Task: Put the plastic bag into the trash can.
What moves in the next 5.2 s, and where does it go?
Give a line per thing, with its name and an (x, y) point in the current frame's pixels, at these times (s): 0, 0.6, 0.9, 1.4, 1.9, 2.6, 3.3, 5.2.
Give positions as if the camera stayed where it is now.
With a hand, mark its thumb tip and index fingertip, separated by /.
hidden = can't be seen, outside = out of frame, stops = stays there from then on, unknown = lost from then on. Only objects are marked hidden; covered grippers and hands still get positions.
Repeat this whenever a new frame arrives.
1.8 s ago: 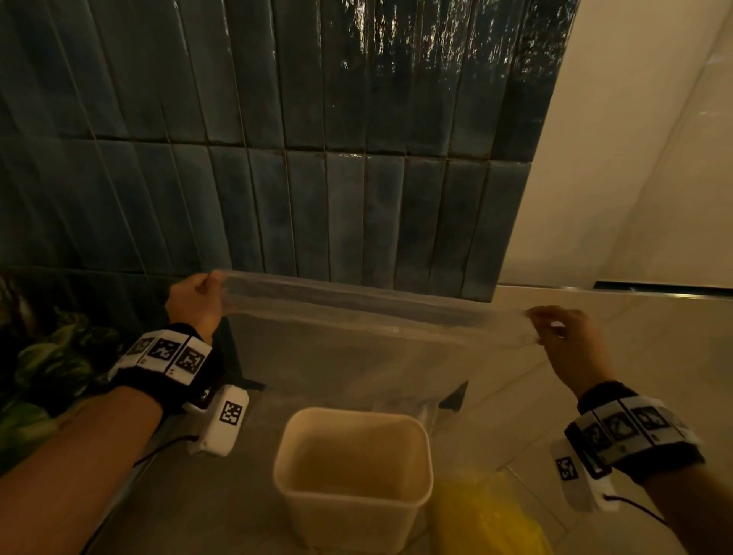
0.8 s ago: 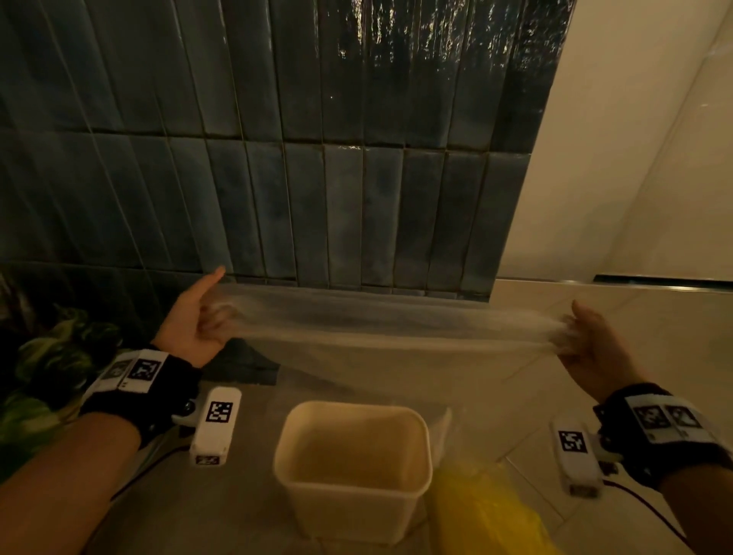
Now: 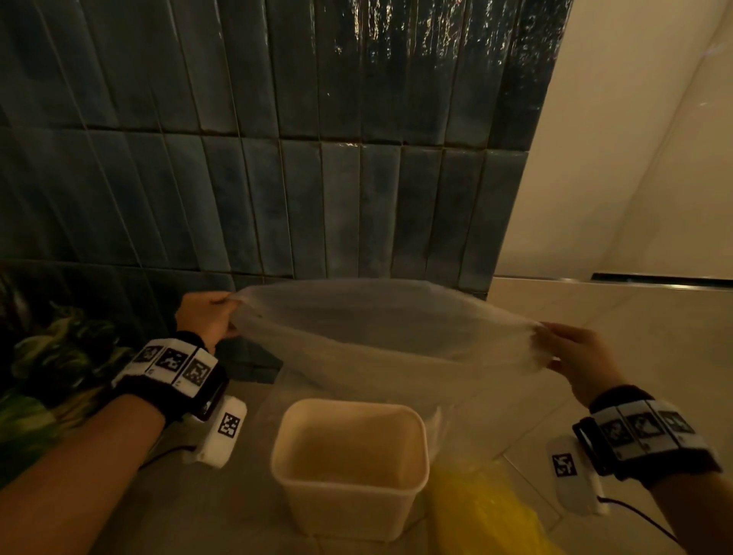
clear plastic bag: (384, 349) (381, 346) (386, 346) (383, 345) (384, 346) (383, 346) (390, 335) (386, 341)
left hand: (235, 302)/(237, 297) (244, 313)/(245, 309) (230, 294)/(242, 304) (227, 283)/(252, 286) (241, 309)/(218, 300) (235, 316)/(246, 311) (240, 274)/(263, 282) (235, 282)/(248, 285)

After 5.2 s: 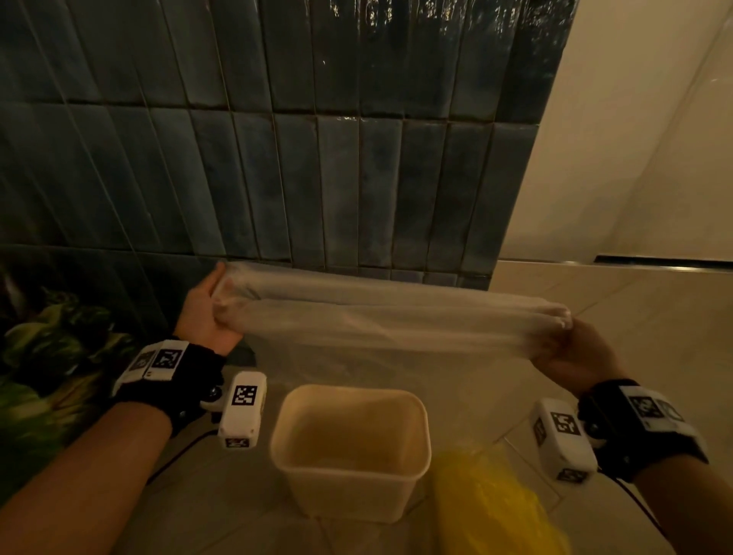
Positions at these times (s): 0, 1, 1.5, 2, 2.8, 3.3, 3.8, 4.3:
clear plastic bag: (387, 326) (385, 325) (385, 325) (390, 324) (401, 321) (402, 332) (401, 270) (394, 273)
left hand: (228, 266)/(242, 268) (239, 286)/(241, 289) (248, 299)/(244, 306) (253, 276)/(269, 280) (272, 282)/(245, 255) (294, 340)/(284, 268) (265, 228)/(259, 202) (226, 226)/(201, 188)
right hand: (546, 310)/(532, 310) (538, 319)/(532, 318) (528, 317)/(526, 318) (535, 304)/(525, 315) (552, 283)/(551, 270) (510, 348)/(521, 267) (571, 257)/(620, 190) (489, 271)/(486, 266)

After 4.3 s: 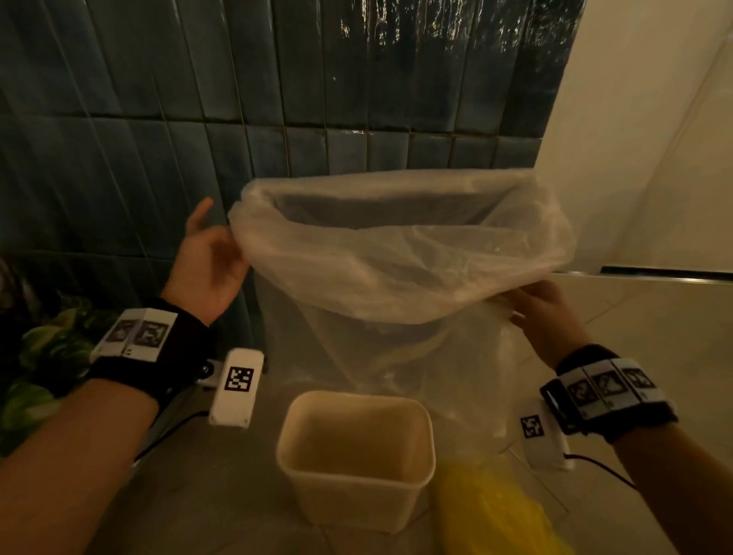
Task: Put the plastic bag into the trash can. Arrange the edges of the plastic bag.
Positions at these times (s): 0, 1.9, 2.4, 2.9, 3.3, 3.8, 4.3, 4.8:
clear plastic bag: (401, 280) (346, 328) (330, 358) (313, 389) (321, 386) (332, 370) (337, 384) (330, 423)
right hand: (493, 280)/(490, 275) (396, 390)/(390, 361) unknown

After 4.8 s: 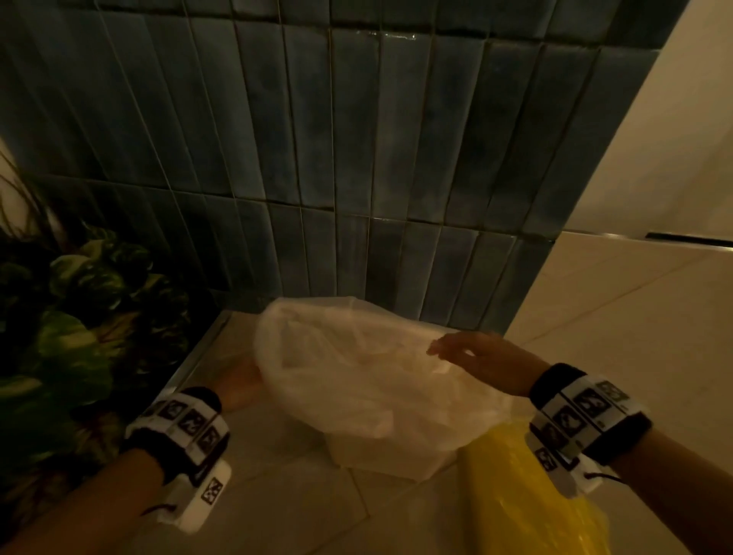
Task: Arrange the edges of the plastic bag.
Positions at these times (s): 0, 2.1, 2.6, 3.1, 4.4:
clear plastic bag: (372, 375) (390, 418) (390, 422) (390, 427) (391, 434)
left hand: (280, 369)/(284, 362) (369, 411)/(375, 398) unknown
right hand: (431, 345)/(423, 354) (417, 419)/(420, 409) unknown

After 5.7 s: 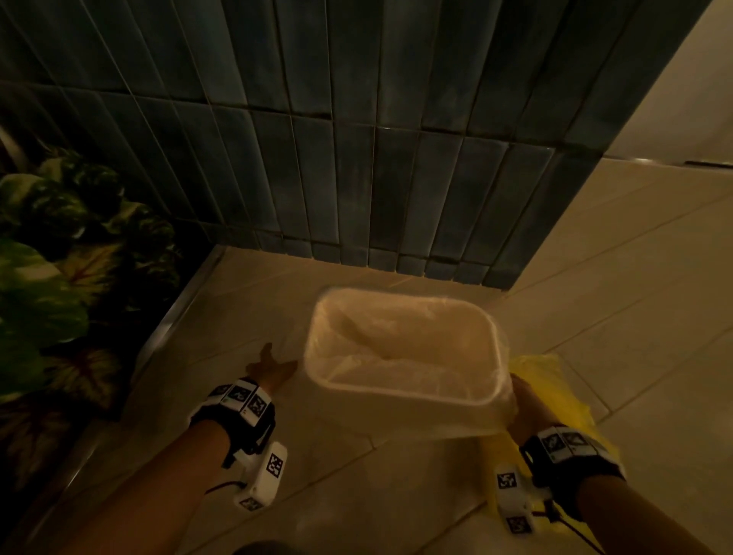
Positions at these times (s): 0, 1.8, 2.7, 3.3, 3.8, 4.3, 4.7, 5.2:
clear plastic bag: (403, 364) (407, 349) (406, 350) (410, 356) (405, 360) (322, 306) (274, 288) (246, 270)
cream plastic trash can: (404, 359) (404, 359) (404, 359) (404, 359) (402, 354) (314, 301) (266, 278) (237, 262)
left hand: (296, 356)/(264, 342) (292, 337)/(289, 338) (364, 345)/(377, 319) (349, 310)/(348, 302) (328, 324)/(307, 343) (242, 266)/(226, 277) (200, 249)/(192, 255) (177, 245)/(162, 238)
right hand: (494, 381)/(484, 378) (508, 380)/(520, 374) (451, 381)/(428, 360) (473, 321)/(470, 300) (482, 329)/(492, 343) (389, 288)/(393, 304) (333, 269)/(335, 282) (300, 249)/(310, 261)

